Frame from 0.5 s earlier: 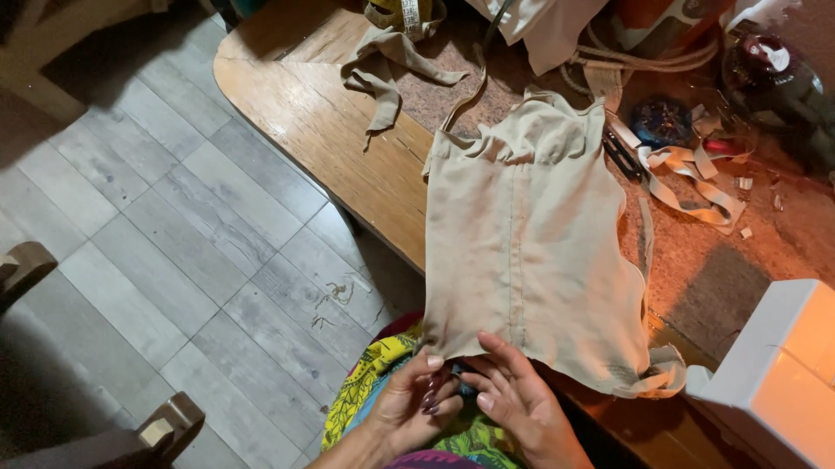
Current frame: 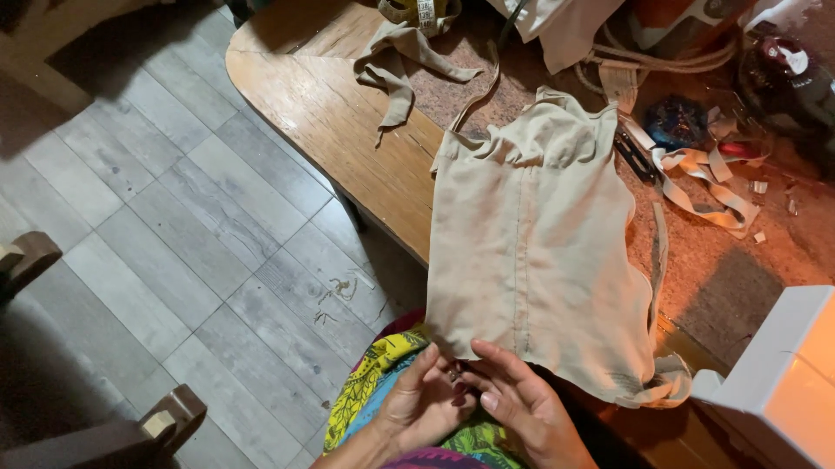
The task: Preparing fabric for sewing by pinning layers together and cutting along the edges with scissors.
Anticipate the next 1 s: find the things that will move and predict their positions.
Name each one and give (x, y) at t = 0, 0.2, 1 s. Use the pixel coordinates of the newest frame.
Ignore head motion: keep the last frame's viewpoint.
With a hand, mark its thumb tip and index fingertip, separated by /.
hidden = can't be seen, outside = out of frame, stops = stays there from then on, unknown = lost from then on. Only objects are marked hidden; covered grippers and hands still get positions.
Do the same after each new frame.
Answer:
left hand: (438, 349)/(461, 347) (434, 330)/(457, 327) (419, 372)/(421, 349)
right hand: (486, 396)/(475, 347) (488, 398)/(477, 348) (506, 407)/(497, 366)

